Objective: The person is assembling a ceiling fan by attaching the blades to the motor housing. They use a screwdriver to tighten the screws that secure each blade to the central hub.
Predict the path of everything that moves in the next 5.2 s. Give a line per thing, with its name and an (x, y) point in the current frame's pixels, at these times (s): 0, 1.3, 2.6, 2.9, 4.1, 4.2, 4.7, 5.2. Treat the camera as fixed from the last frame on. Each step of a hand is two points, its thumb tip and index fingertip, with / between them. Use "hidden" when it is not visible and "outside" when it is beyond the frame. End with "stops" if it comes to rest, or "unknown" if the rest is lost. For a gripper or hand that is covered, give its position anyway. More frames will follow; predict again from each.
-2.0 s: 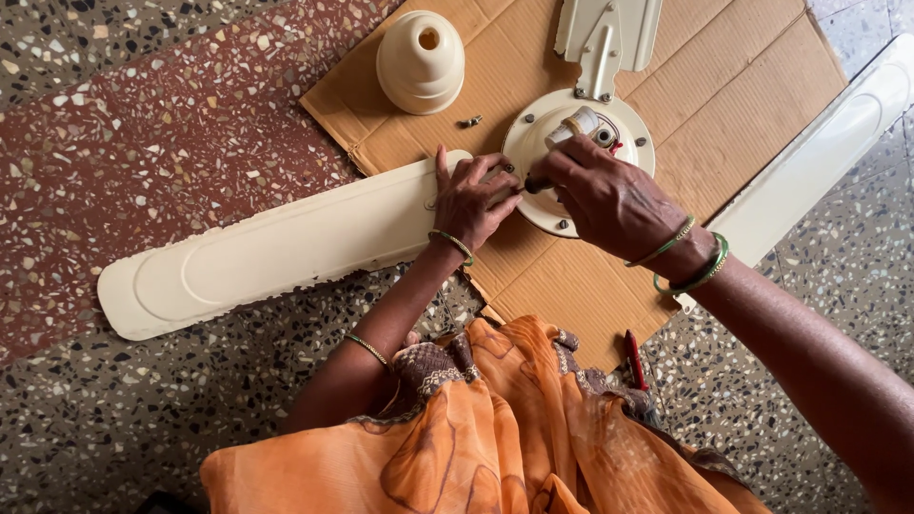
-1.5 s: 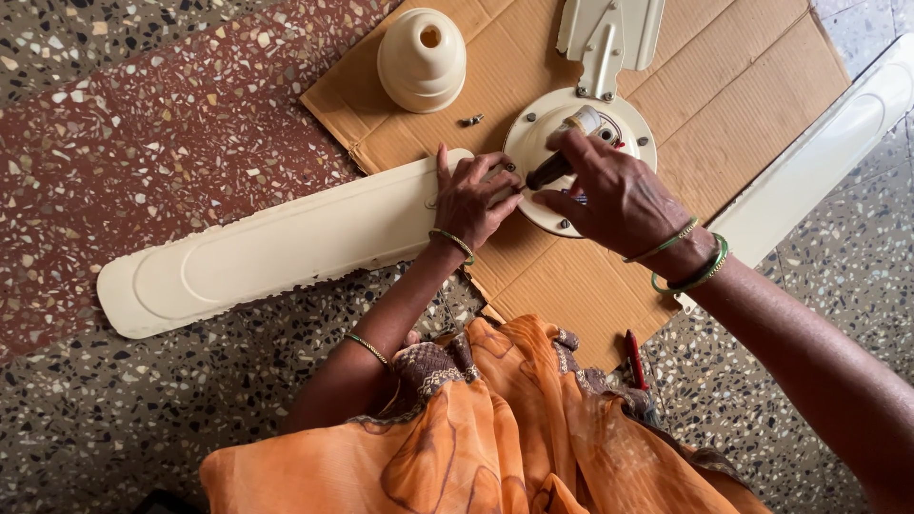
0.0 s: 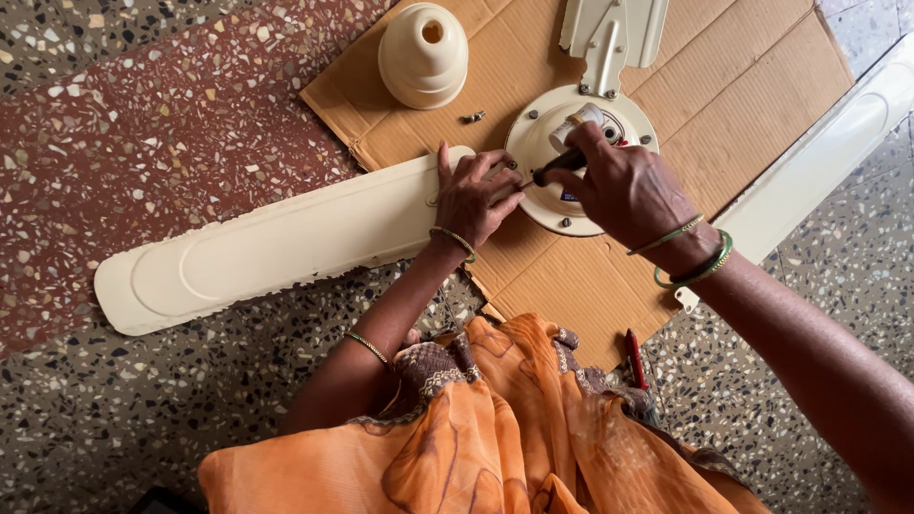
right hand: (550, 168)/(573, 149) (544, 178)/(564, 162) (550, 182)/(553, 153) (554, 177)/(572, 152) (566, 180)/(559, 170) (564, 179)/(555, 169) (558, 181)/(554, 171) (552, 175)/(558, 153)

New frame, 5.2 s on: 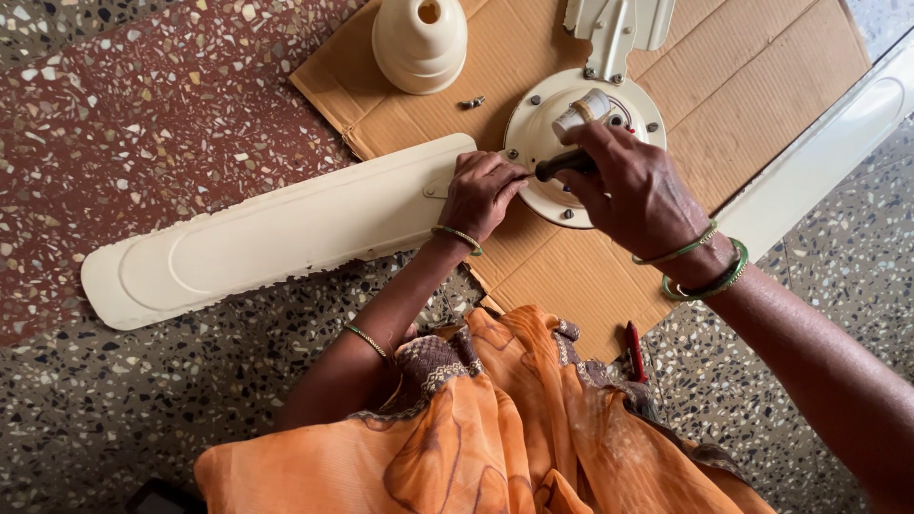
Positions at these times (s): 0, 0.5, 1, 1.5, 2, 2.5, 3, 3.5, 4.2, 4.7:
black-handled screwdriver: (554, 166) (549, 171) (540, 171) (549, 162) (547, 168) (521, 198) (538, 180) (545, 190) (552, 191) (556, 184)
left hand: (525, 180)/(520, 174) (525, 181)/(521, 173) (525, 180)/(521, 171) (525, 178)/(519, 171) (519, 179)/(516, 175) (497, 209)/(489, 199) (503, 194)/(496, 184) (505, 188)/(499, 177) (512, 185)/(505, 174) (512, 182)/(509, 171)
right hand: (557, 169)/(564, 146) (553, 169)/(560, 162) (563, 179)/(561, 170) (552, 172)/(566, 142) (566, 171)/(581, 159) (524, 209)/(525, 178) (525, 193)/(552, 170) (547, 188)/(560, 166) (556, 198)/(570, 171) (554, 182)/(577, 169)

